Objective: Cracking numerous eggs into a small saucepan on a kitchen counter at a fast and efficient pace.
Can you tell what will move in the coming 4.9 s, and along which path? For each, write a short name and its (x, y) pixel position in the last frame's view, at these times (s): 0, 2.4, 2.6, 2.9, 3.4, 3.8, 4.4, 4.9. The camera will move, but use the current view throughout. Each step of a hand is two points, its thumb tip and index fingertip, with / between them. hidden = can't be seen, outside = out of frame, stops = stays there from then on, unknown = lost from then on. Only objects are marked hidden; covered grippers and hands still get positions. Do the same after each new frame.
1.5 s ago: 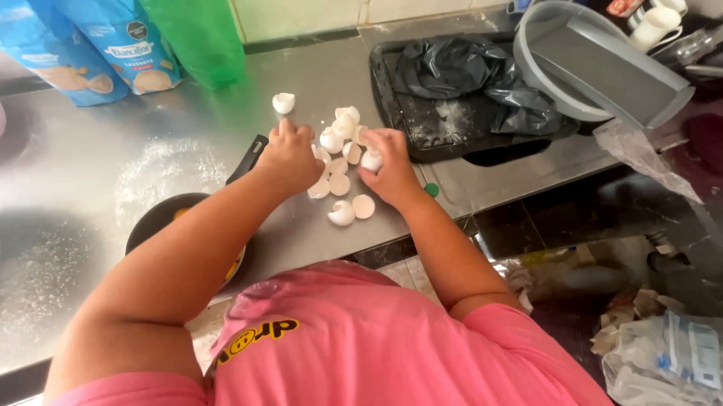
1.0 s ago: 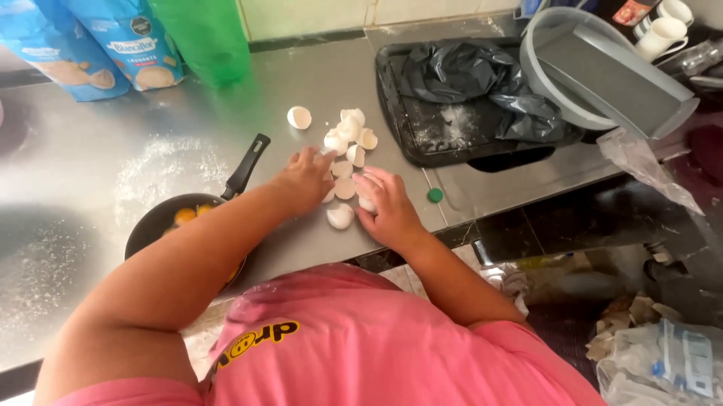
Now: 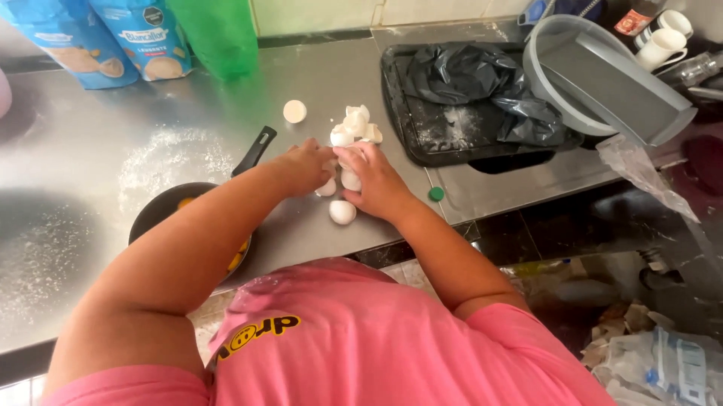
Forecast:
handful of white eggshells: (350, 178) outside outside outside outside outside outside outside
handful of white eggshells: (328, 178) hidden (458, 344) outside outside outside outside outside
right hand: (346, 193)/(337, 150) outside outside outside outside outside outside outside

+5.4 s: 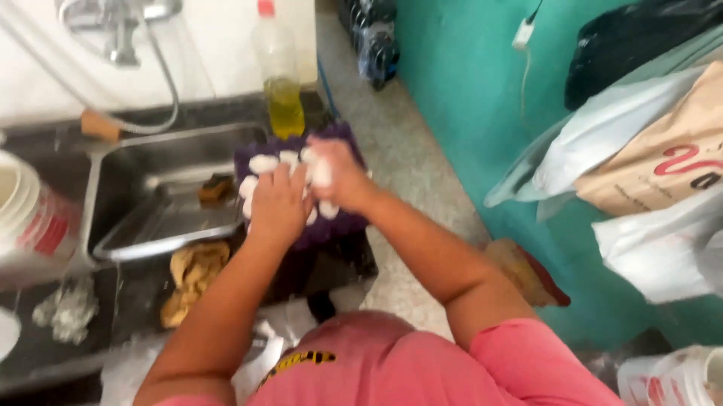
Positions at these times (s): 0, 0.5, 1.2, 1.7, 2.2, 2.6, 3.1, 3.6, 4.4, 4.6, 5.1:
left hand: (312, 198)/(303, 171) (302, 199)/(282, 162) (303, 181)/(279, 166) (254, 405)/(225, 396) outside outside outside outside unknown
right hand: (310, 193)/(313, 145) (301, 192)/(299, 150) (382, 179)/(376, 153) (401, 223)/(402, 216) outside outside outside outside unknown

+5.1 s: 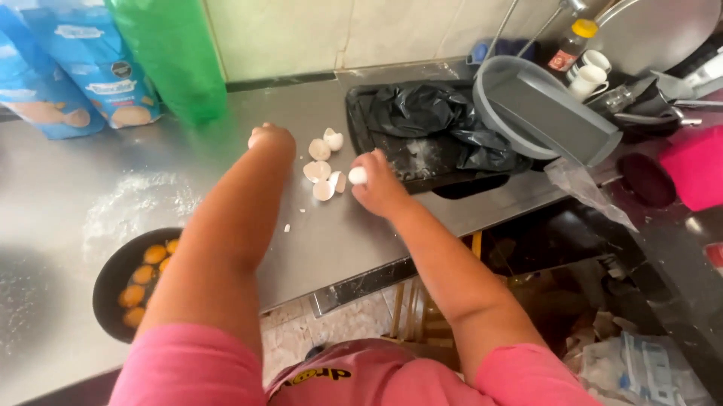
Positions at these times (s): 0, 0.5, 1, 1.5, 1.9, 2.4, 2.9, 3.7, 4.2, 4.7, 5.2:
handful of white eggshells: (358, 176) (335, 182) (326, 146) (308, 140) (348, 95) (321, 109) (315, 154) outside outside outside outside
handful of white eggshells: (255, 139) (302, 173) (310, 174) (308, 204) (307, 232) (305, 268) (311, 264) (374, 250) outside outside outside
left hand: (279, 166)/(280, 150) (322, 187)/(309, 177) (326, 185)/(319, 179) (331, 191)/(319, 181) (331, 207)/(324, 193) (320, 280)/(317, 257) (319, 273)/(317, 255) (396, 264)/(389, 253) outside outside outside
right hand: (362, 187)/(353, 168) (336, 191)/(335, 171) (330, 148)/(318, 143) (309, 146)/(299, 143) (338, 98)/(347, 81) (320, 119)/(315, 108) (309, 169)/(304, 147) outside outside outside outside

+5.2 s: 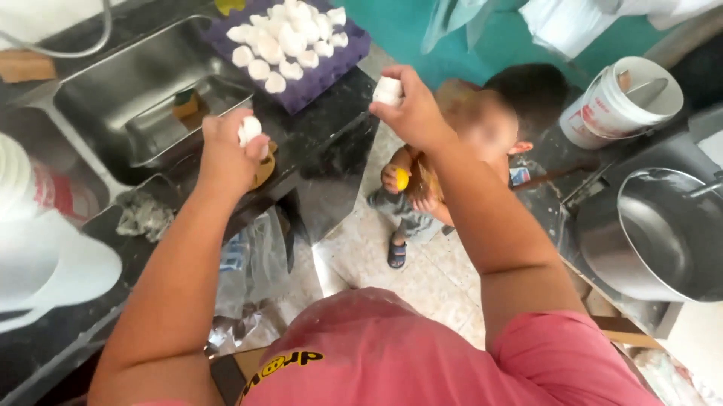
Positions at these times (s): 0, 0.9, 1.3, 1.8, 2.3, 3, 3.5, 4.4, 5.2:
handful of white eggshells: (387, 91) (334, 14) (335, 13) (355, 12) stops
handful of white eggshells: (250, 132) (264, 51) (267, 38) (265, 48) stops
crumpled tan cloth: (261, 167) (261, 167) (261, 167) (261, 167) (232, 146) (322, 190) (294, 174) (272, 156) (258, 164)
left hand: (261, 140)/(250, 115) (283, 67)/(251, 24) (285, 42)/(241, 10) (292, 58)/(253, 23) (254, 173)/(255, 149) (314, 192)/(307, 156) (289, 173)/(283, 163) (261, 148)/(265, 149) (249, 157)/(261, 170)
right hand: (371, 106)/(384, 75) (322, 31)/outside (321, 30)/outside (338, 13)/outside (343, 81)/(339, 69) (315, 154)/(311, 171) (364, 180)/(352, 170) (438, 170)/(440, 164) (476, 173)/(484, 179)

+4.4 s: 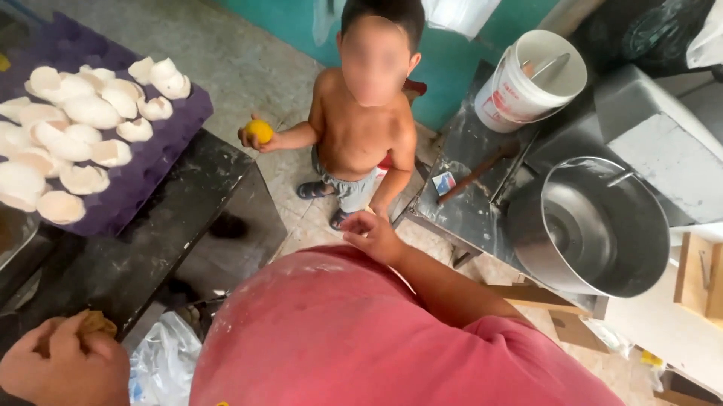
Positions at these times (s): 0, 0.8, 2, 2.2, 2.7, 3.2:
crumpled tan cloth: (95, 326) (85, 329) (98, 321) (101, 321) (107, 317) (105, 314)
yellow lemon: (259, 132) (259, 132) (279, 143) (297, 166) (356, 248) hidden
left hand: (69, 326)/(80, 320) (64, 330)/(94, 331) (85, 331)/(82, 338) (85, 332)/(78, 330) (85, 329)/(87, 335) (91, 324)/(76, 315)
right hand: (344, 235)/(344, 227) (392, 214)/(401, 220) (277, 154)/(273, 127) (283, 177)/(296, 155) (339, 248)/(345, 242) (416, 282)/(418, 278)

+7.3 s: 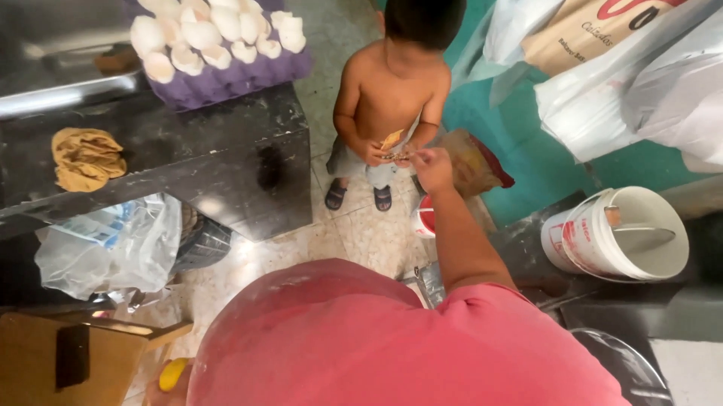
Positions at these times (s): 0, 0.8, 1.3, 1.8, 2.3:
yellow lemon: (174, 374) (182, 346) (184, 347) (184, 353) outside
left hand: (193, 361)/(169, 362) (200, 332)/(179, 338) (201, 331)/(181, 340) (200, 338)/(181, 346) outside
right hand: (412, 154)/(413, 158) (418, 173)/(403, 160) (397, 158)/(390, 158) (406, 150)/(405, 146) (290, 262)/(282, 261)

